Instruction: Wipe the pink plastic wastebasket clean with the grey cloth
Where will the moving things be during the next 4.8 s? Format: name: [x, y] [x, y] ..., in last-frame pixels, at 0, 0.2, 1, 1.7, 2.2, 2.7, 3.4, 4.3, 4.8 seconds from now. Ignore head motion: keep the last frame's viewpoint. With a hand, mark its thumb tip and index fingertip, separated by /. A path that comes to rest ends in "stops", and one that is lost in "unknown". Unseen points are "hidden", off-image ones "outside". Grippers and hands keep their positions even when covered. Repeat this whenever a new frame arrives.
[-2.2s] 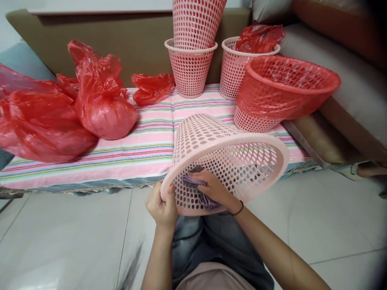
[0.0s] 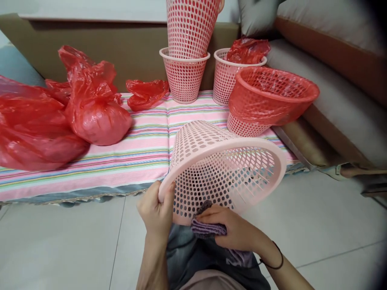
grey and purple cloth: [212, 230] [216, 226] [209, 229] [203, 231] [205, 204] [207, 187] [228, 192] [213, 229] [236, 177]
left hand: [170, 183]/[163, 204] [168, 180]/[164, 199] [172, 186]/[166, 207] [164, 187]/[158, 208] [174, 190]/[166, 211] [175, 188]/[167, 208] [173, 186]/[165, 208] [170, 183]/[162, 204] [180, 189]/[171, 210]
right hand: [218, 239]/[193, 224] [221, 231]/[195, 223] [201, 165]/[196, 160] [201, 226]/[184, 209] unknown

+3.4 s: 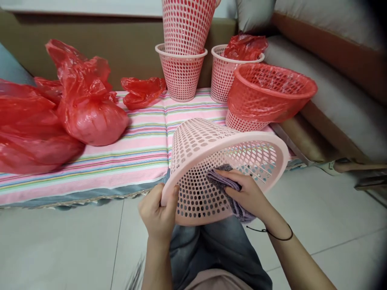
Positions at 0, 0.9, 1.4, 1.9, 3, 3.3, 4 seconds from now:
pink plastic wastebasket: [218, 167] [217, 165] [220, 167] [216, 167] [207, 164] [206, 162] [216, 164]
grey and purple cloth: [230, 190] [215, 228] [236, 174] [204, 211] [198, 202] [197, 225] hidden
left hand: [174, 185]/[166, 208] [171, 183]/[163, 205] [181, 188]/[172, 210] [171, 185]/[161, 209] [166, 193]/[161, 203] [167, 182]/[161, 200] [183, 165]/[165, 185]
right hand: [228, 186]/[214, 171] [215, 225]/[195, 209] [215, 168]/[208, 165] [205, 215]/[191, 198] [198, 202]/[187, 186] [198, 226]/[180, 213] [190, 156]/[184, 156]

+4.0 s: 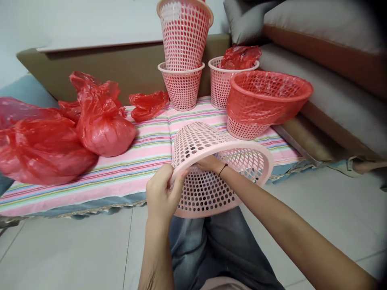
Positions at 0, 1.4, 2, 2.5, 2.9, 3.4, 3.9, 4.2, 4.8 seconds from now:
grey and purple cloth: hidden [204, 190] [206, 175] [204, 181] [202, 181] [203, 181] [197, 181] [204, 187] [196, 162]
right hand: [194, 162]/[188, 162] [213, 199]/[197, 192] [215, 178]/[204, 172] [206, 174]/[202, 165] [200, 182]/[205, 173] [209, 180]/[212, 182] [211, 182]/[197, 176] [211, 193]/[192, 180] [195, 158]/[189, 152]

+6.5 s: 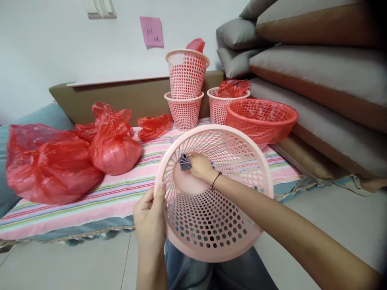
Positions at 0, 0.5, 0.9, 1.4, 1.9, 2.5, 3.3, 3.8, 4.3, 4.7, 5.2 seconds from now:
pink plastic wastebasket: [212, 189] [204, 178] [204, 178] [204, 180] [204, 181] [199, 177] [200, 176] [203, 178] [206, 176] stops
grey and purple cloth: [187, 164] [188, 163] [183, 176] [195, 165] [192, 160] [183, 164] hidden hidden [189, 170] [191, 169] [194, 166]
left hand: [162, 184]/[163, 199] [161, 173]/[163, 188] [161, 174]/[161, 194] [161, 176]/[163, 192] [161, 177]/[160, 197] [160, 175]/[159, 195] [157, 177]/[157, 199] [157, 180]/[156, 201] [160, 179]/[162, 196] [158, 181]/[163, 195] [160, 182]/[163, 198]
right hand: [191, 162]/[188, 159] [186, 165]/[185, 159] [182, 179]/[179, 179] [189, 163]/[187, 163] [196, 163]/[194, 159] [185, 166]/[182, 164] unknown

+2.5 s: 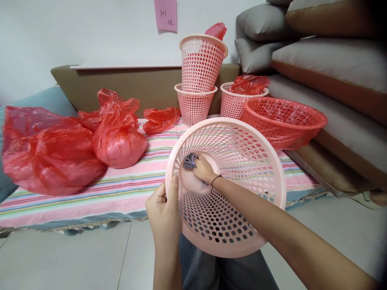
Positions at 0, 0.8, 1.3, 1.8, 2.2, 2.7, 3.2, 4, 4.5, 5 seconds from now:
pink plastic wastebasket: [221, 184] [222, 182] [225, 184] [228, 182] [226, 183] [229, 185] [233, 187] [240, 188] [239, 190] [245, 194]
grey and purple cloth: [192, 163] hidden hidden [198, 169] [200, 168] [203, 166] [206, 162] [211, 172] [208, 176] [206, 181]
left hand: [176, 178]/[173, 201] [172, 180]/[170, 205] [171, 183]/[169, 207] [175, 181]/[175, 202] [171, 184]/[176, 199] [174, 185]/[176, 204] [177, 187]/[172, 215] [187, 189]/[184, 219] [187, 190]/[186, 216] [191, 194]/[188, 220]

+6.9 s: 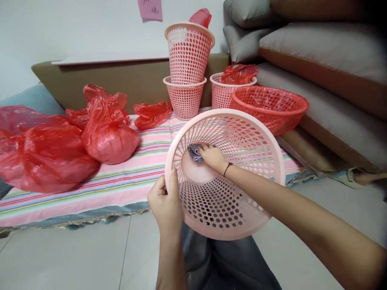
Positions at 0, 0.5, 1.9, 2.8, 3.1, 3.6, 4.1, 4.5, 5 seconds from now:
pink plastic wastebasket: [221, 172] [220, 170] [217, 171] [215, 173] [217, 171] [211, 171] [196, 142] stops
grey and purple cloth: [198, 152] [197, 167] hidden [193, 158] [196, 156] [202, 164] [301, 196] [262, 252] [242, 267]
left hand: [174, 171]/[171, 194] [172, 171]/[169, 194] [169, 164]/[171, 183] [165, 168]/[164, 188] [166, 167]/[167, 186] [162, 164]/[166, 177] [162, 158]/[157, 151] [207, 202]/[203, 189] [222, 219]/[216, 208]
right hand: [202, 155]/[198, 148] [199, 175]/[194, 179] unknown

